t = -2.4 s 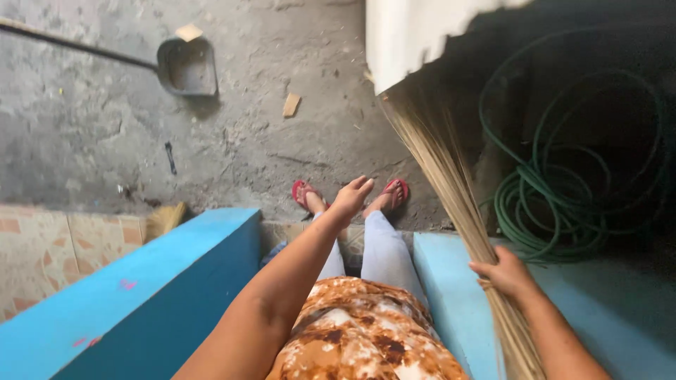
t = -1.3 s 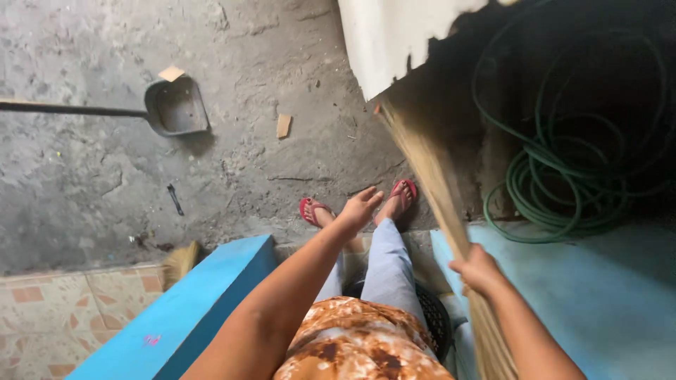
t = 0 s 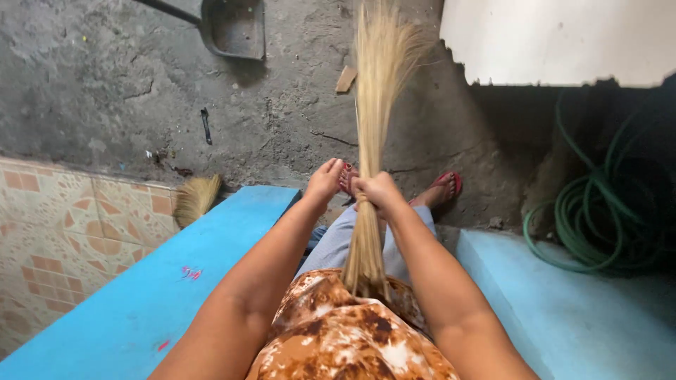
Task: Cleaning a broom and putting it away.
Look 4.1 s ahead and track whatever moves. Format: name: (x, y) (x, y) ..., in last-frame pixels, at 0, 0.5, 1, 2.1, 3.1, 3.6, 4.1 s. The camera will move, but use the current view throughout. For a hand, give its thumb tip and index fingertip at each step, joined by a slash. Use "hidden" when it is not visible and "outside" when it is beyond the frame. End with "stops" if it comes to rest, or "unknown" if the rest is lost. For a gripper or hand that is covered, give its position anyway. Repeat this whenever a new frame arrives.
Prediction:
stick broom (bundle of thin ribs): (371, 142) (354, 168) (352, 97) outside (250, 81) outside outside
small orange wrapper: hidden (313, 42) hidden outside stops
left hand: (340, 161)/(341, 160) (321, 157)/(320, 157) (291, 157)/(295, 160) (267, 122)/(274, 129) (187, 128)/(191, 141) (121, 14)/(116, 34) outside
right hand: (355, 184)/(358, 190) (346, 194)/(352, 198) (354, 132)/(367, 112) (417, 13)/outside (299, 74)/(297, 62) outside (306, 53)/(329, 38)

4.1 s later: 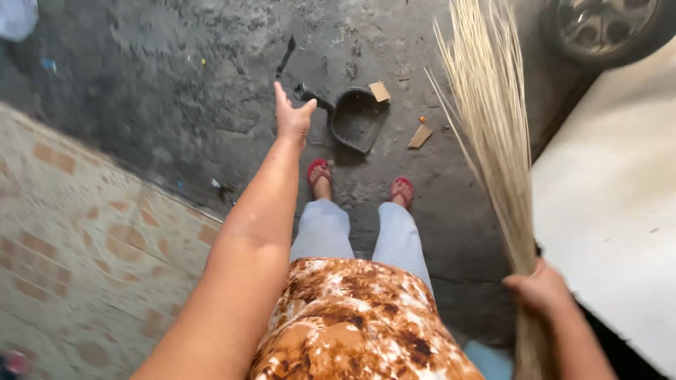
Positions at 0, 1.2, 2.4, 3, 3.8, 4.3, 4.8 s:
stick broom (bundle of thin ribs): (509, 190) (484, 239) (393, 218) (366, 203) (372, 174) (383, 204) (380, 210)
black long-handled dustpan: (352, 118) (329, 125) (324, 106) (296, 110) (290, 112) stops
square cardboard scrap: (379, 92) (379, 92) (379, 92) (323, 92) (310, 95) stops
oblong cardboard scrap: (420, 136) (420, 136) hidden (376, 108) (315, 57) (276, 26) (276, 26)
left hand: (315, 103)/(276, 83) (301, 107)/(293, 101) (280, 88)/(271, 83) (236, 106)/(226, 103) (212, 124)/(194, 121) (287, 151)/(262, 145) (319, 154)/(296, 141)
right hand: (507, 279)/(522, 269) (460, 292)/(468, 290) (375, 281)/(389, 273) (359, 263)/(373, 251) (365, 223)/(375, 212) (364, 234)/(362, 237) (356, 250)/(354, 253)

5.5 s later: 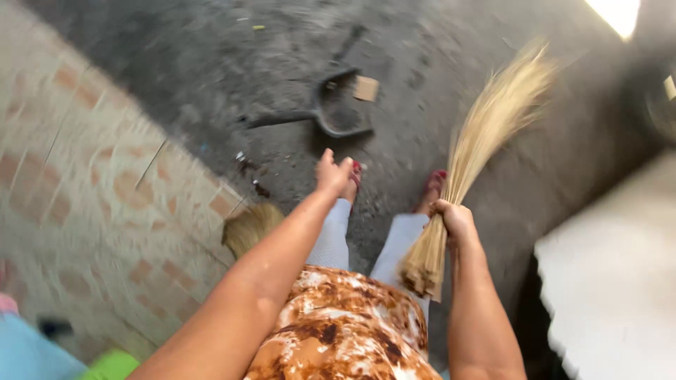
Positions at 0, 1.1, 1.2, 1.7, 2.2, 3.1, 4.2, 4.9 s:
stick broom (bundle of thin ribs): (467, 169) (466, 106) (434, 127) (310, 242) (296, 244) (295, 244) (347, 228) (407, 231)
left hand: (350, 159)/(329, 149) (375, 203)/(351, 207) (366, 214)/(346, 220) (329, 265)/(317, 273) (323, 274)/(313, 279) (327, 289)/(316, 295) (337, 275)/(327, 281) (395, 268)/(381, 279)
right hand: (437, 207)/(435, 211) (504, 187)/(507, 169) (478, 209)/(478, 187) (346, 259)/(352, 255) (329, 261)/(339, 264) (318, 255)/(328, 258) (392, 249)/(398, 239) (446, 224)/(454, 218)

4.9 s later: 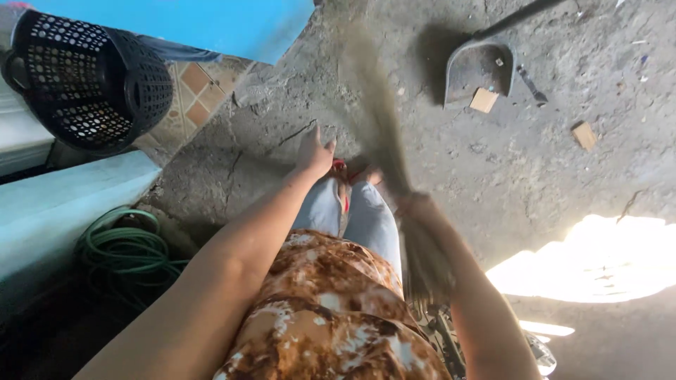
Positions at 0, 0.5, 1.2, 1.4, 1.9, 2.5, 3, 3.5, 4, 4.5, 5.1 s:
stick broom (bundle of thin ribs): (389, 158) (406, 184) (402, 186) (388, 204) (431, 103) outside outside outside outside outside outside
left hand: (334, 141)/(315, 123) (308, 160)/(289, 145) (317, 158)/(297, 147) (325, 148)/(304, 136) (352, 126)/(330, 111) (362, 38)/(345, 19) outside outside outside outside outside
right hand: (404, 198)/(403, 203) (398, 230)/(402, 232) (423, 271)/(422, 261) (408, 234)/(407, 235) (434, 141)/(429, 146) outside outside outside outside outside outside

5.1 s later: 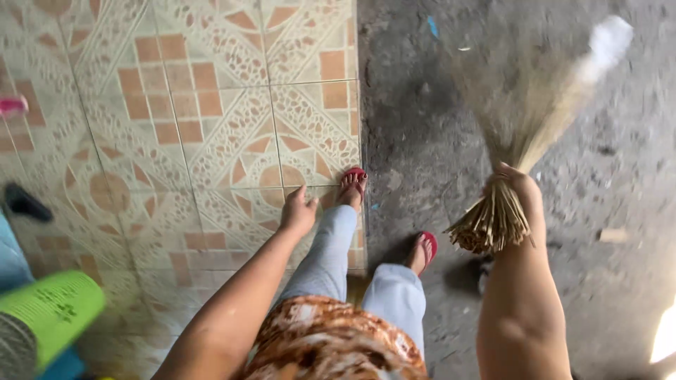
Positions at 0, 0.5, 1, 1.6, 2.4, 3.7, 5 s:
stick broom (bundle of thin ribs): (514, 142) (466, 208) (430, 315) (344, 134) (419, 215) (261, 249) (490, 273)
left hand: (318, 198)/(306, 184) (355, 191)/(351, 170) (377, 259)/(370, 243) (344, 146)/(342, 157) (359, 129)/(360, 116) (244, 285)/(258, 293) (389, 307)/(401, 317)
right hand: (501, 162)/(495, 167) (460, 226)/(451, 227) (401, 339)/(392, 336) (308, 193)/(310, 183) (383, 207)/(369, 207) outside (363, 304)/(371, 310)

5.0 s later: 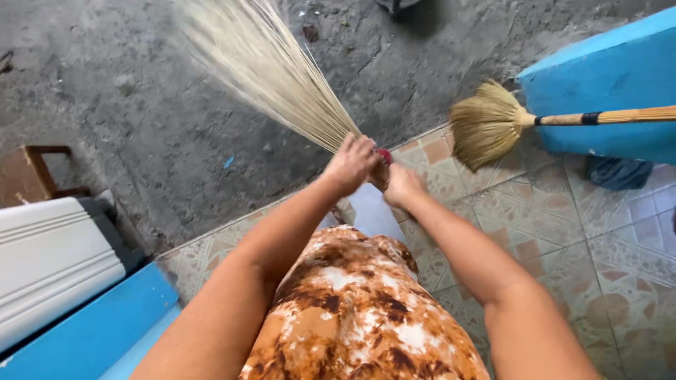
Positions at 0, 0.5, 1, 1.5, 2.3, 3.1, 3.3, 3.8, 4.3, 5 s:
stick broom (bundle of thin ribs): (306, 106) (548, 46) (567, 14) outside outside outside outside outside (287, 38) outside
black long-handled dustpan: (399, 4) (399, 4) (399, 4) (399, 4) outside (254, 37) (241, 48) (232, 75) (234, 64) (219, 71)
small orange wrapper: hidden hidden hidden hidden hidden outside outside (162, 18) (162, 9) (150, 21)
dark brown piece of litter: (311, 33) (311, 33) (311, 33) (311, 33) (311, 33) (311, 33) (311, 33) (311, 33) (311, 33) (249, 45)
left hand: (366, 174)/(375, 157) (381, 73)/(389, 46) (387, 14)/outside outside outside outside (193, 21)/(183, 16) (181, 54)/(170, 50) (184, 49)/(173, 42) (177, 60)/(167, 56)
right hand: (385, 185)/(392, 174) (592, 52)/(596, 44) (534, 95)/(552, 91) (564, 40)/(571, 45) outside outside (404, 49)/(408, 54) (258, 3)/(263, 14) (274, 41)/(275, 47) outside

